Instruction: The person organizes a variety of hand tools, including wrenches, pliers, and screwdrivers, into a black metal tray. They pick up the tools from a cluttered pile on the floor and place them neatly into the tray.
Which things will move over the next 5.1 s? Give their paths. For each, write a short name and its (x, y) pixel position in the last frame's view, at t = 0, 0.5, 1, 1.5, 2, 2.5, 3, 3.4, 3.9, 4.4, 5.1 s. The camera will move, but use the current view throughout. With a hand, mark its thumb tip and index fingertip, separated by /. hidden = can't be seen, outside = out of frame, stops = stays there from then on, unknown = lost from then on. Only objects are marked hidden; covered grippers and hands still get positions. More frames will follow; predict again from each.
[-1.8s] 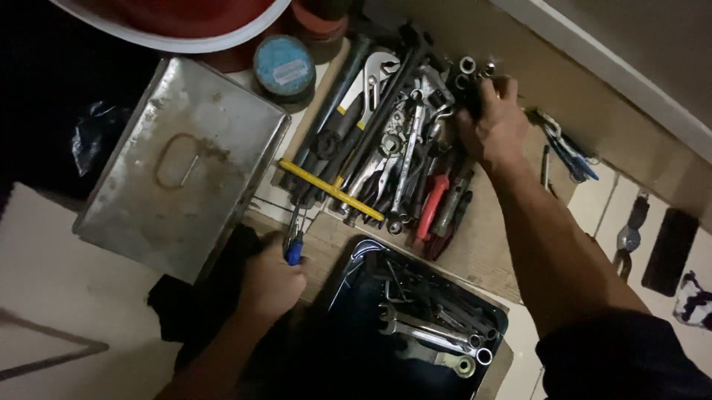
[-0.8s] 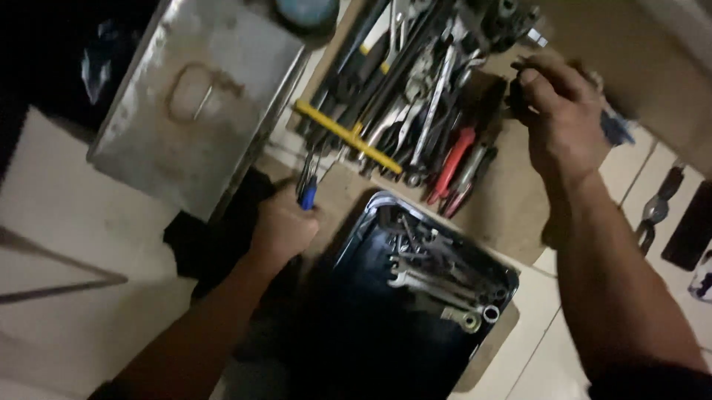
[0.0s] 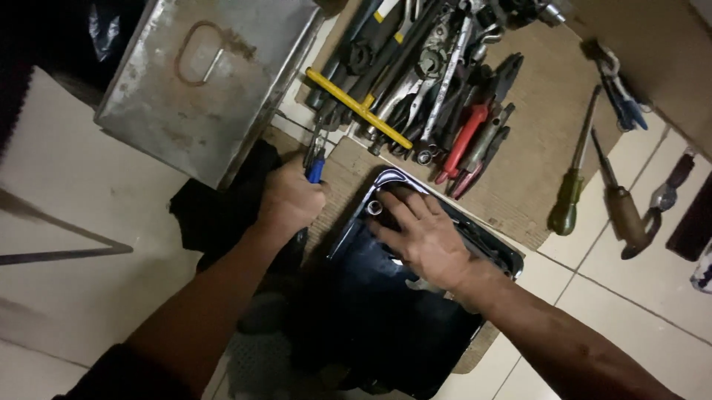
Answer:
handful of dark sockets: (380, 210) (388, 199) (396, 198) stops
silver drill chuck with sockets: hidden hidden outside (529, 1) (523, 3) (530, 9) (529, 136) (421, 234) stops
right hand: (373, 232)/(368, 224) (401, 211)/(392, 195) (443, 168)/(441, 154) (527, 36)/outside (513, 42)/outside (520, 19)/outside (558, 157)/(496, 119) (421, 256)/(414, 232) (415, 250)/(429, 223) (546, 60)/(567, 22) (538, 44)/(547, 36)

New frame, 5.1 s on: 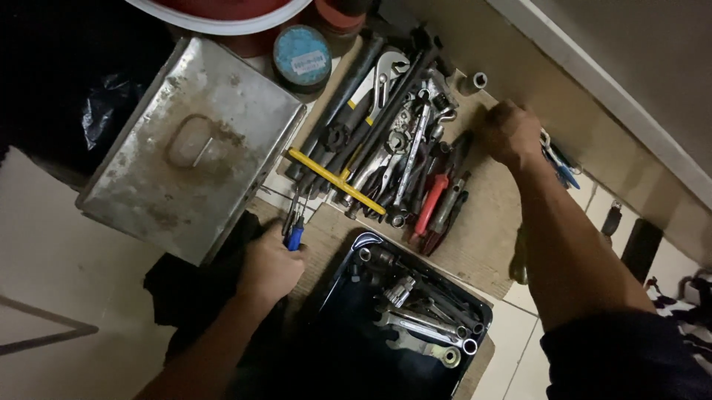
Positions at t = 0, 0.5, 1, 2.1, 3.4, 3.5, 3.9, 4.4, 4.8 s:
bunch of small screwdrivers: (293, 233) (295, 233) (296, 230) (276, 215) (355, 318) (369, 322) (392, 319) (393, 331) (387, 331)
small blue screwdriver: (296, 233) (297, 234) (297, 232) (290, 229) (370, 337) (382, 338) (392, 347) (400, 365) (408, 380)
handful of silver sockets: (478, 86) (467, 87) (498, 95) (368, 298) (359, 294) stops
left hand: (308, 252)/(294, 245) (302, 249)/(292, 237) (301, 249)/(296, 242) (308, 260)/(303, 251) (410, 352)/(399, 346) (416, 351)/(402, 343) (416, 356)/(403, 353) (430, 387)/(418, 379) (402, 389)/(406, 360)
right hand: (483, 118)/(490, 111) (454, 91)/(471, 83) (486, 98)/(496, 80) (370, 308)/(377, 287) outside/(393, 344) outside/(410, 347) (433, 372)/(443, 340) (441, 393)/(453, 360) (429, 370)/(444, 360)

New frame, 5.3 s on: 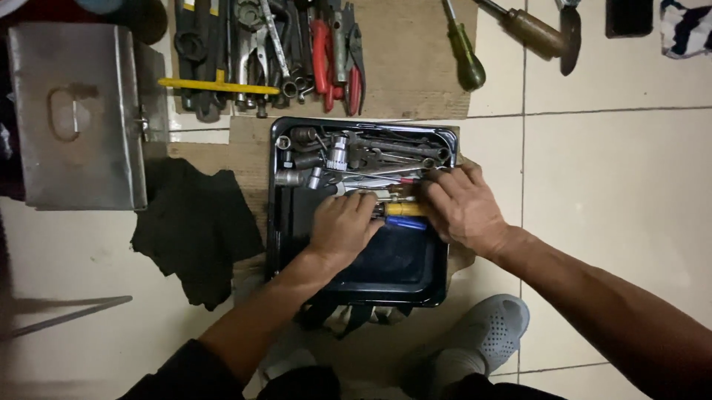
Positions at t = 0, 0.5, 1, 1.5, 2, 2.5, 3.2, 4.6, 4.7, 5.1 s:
bunch of small screwdrivers: (398, 204) (395, 202) (400, 206) (481, 45) (460, 49) (456, 48) (442, 48) stops
small blue screwdriver: (398, 222) (395, 216) (397, 218) (476, 73) (448, 89) (425, 104) stops
bunch of scissors and thin tools: outside outside outside outside outside outside outside outside (466, 23) (386, 178)
left hand: (383, 220)/(374, 199) (383, 217)/(368, 199) (371, 224)/(364, 197) (344, 245)/(341, 221) (273, 209)/(257, 205) (258, 176)/(236, 153) (246, 173)/(235, 153) (261, 187)/(236, 163) (258, 183)/(236, 161) (252, 176)/(236, 157)
right hand: (418, 204)/(422, 186) (413, 229)/(408, 183) (417, 226)/(413, 199) (479, 92)/(488, 77) (438, 86)/(476, 66) (445, 42)/(476, 25) outside outside (486, 67)/(472, 22) (420, 190)/(397, 164)

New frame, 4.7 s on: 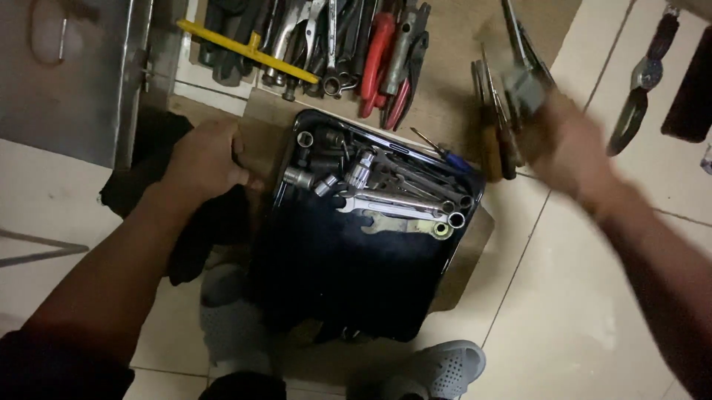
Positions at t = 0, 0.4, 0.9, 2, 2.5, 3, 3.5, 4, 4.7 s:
bunch of scissors and thin tools: (525, 91) (388, 224) (384, 222) (399, 228) stops
small blue-handled brush: hidden hidden hidden (502, 45) (493, 89) stops
bright red-handled pliers: (379, 42) (379, 42) (379, 42) (379, 42) (379, 42) (387, 38) (391, 46) (397, 75) (374, 251)
red and black wire stripper: (407, 81) (407, 81) (407, 81) (407, 81) (407, 81) (407, 79) (426, 79) (444, 137) (429, 287)
metal tube socket wrench: (398, 57) (398, 57) (398, 57) (398, 57) (398, 57) (406, 76) (414, 100) (424, 127) (425, 302)
left hand: (252, 185)/(234, 154) (247, 178)/(236, 150) (247, 175)/(236, 152) (245, 173)/(235, 143) (239, 171)/(234, 139) (251, 177)/(230, 147) (244, 176)/(232, 126) (249, 180)/(229, 149) (278, 190)/(271, 189)
right hand: (530, 145)/(533, 95) (420, 248)/(405, 214) (420, 246)/(409, 210) (497, 103)/(513, 74) (362, 53)/(413, 52) (355, 37)/(378, 41) (422, 48)/(415, 57) (435, 116)/(411, 77) (429, 292)/(402, 270)

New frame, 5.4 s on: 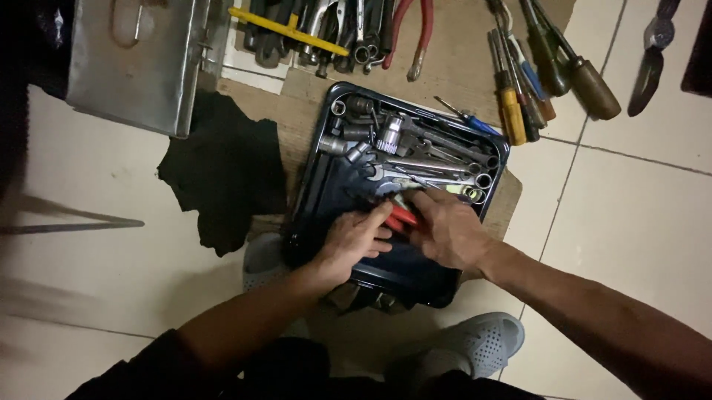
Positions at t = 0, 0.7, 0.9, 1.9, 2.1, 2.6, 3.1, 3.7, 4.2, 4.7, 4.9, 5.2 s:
bright red-handled pliers: (395, 217) (362, 218) (381, 227) (408, 224) (410, 224) (410, 226) (435, 173) (414, 164) (389, 138) (430, 163) (441, 168) (452, 161)
red and black wire stripper: (445, 224) (434, 218) (436, 197) (431, 196) (431, 200) (436, 199) (470, 148) (471, 141) stops
metal tube socket wrench: (432, 230) (402, 223) (402, 223) (402, 223) (402, 223) (402, 223) (402, 223) (440, 178) (437, 190) (439, 200) (447, 207) (447, 207)
left hand: (389, 203)/(383, 221) (368, 242)/(378, 186) (366, 235)/(369, 209) (390, 232)/(390, 204) (390, 231)/(386, 207) (396, 223)/(389, 204) (420, 170)/(417, 149) (400, 157)/(395, 144) (374, 145)/(364, 115) (408, 164)/(407, 140) (415, 167)/(421, 141) (406, 184)/(408, 148)
right hand: (411, 237)/(405, 196) (435, 239)/(430, 199) (432, 221)/(427, 193) (434, 229)/(429, 181) (438, 231)/(433, 180) (437, 230)/(432, 188) (455, 183)/(462, 142) (453, 185)/(471, 171) (434, 212)/(455, 200) (461, 211)/(470, 207) (464, 155)/(486, 152) (425, 53)/(449, 38)

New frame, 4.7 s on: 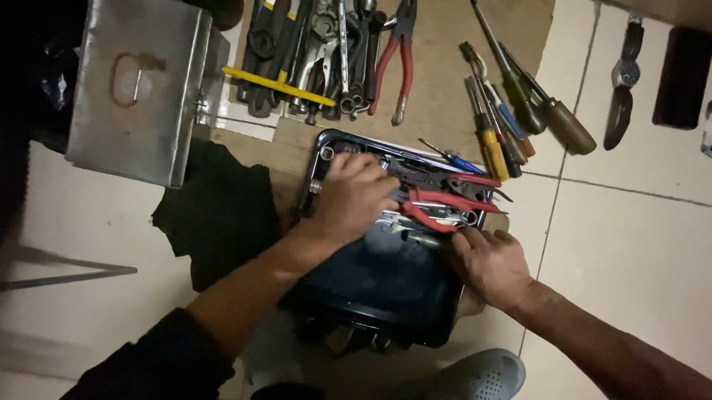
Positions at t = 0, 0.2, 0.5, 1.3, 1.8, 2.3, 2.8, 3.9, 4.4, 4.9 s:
bunch of small screwdrivers: (495, 139) (495, 139) (495, 139) (495, 139) (495, 139) (495, 139) (495, 139) (543, 151) (582, 224) (575, 236)
small blue-handled brush: (489, 91) (489, 91) (489, 91) (489, 91) (489, 91) (489, 91) (489, 91) (515, 93) (579, 168) (587, 137)
bright red-handled pliers: (418, 203) (429, 208) (438, 203) stops
metal tube socket wrench: (428, 239) (434, 247) (434, 247) (433, 279) (426, 266) (415, 239) stops
worn red-handled combination pliers: (397, 51) (397, 51) (397, 51) (429, 55) (476, 209) (429, 224) (421, 221) stops
green-handled screwdriver: (514, 80) (514, 80) (514, 80) (514, 80) (514, 80) (514, 80) (514, 80) (538, 107) (594, 176) (608, 175)
wooden-handled screwdriver: (558, 114) (558, 114) (558, 114) (558, 114) (558, 114) (558, 114) (558, 114) hidden (610, 239) hidden
left hand: (398, 205)/(396, 183) (405, 207)/(409, 184) (395, 224)/(395, 192) (396, 298)/(405, 269) (402, 262)/(408, 252) (389, 239)/(372, 235) (379, 241)/(366, 238) (336, 257)/(331, 245) stops
right hand: (450, 248)/(458, 245) (448, 198)/(468, 194) (409, 104)/(431, 89) (460, 106)/(458, 114) (573, 251)/(550, 228) (476, 236)/(475, 231) (430, 131)/(438, 118) (539, 124)/(558, 118) (580, 192)/(598, 192) (511, 176)/(505, 157)

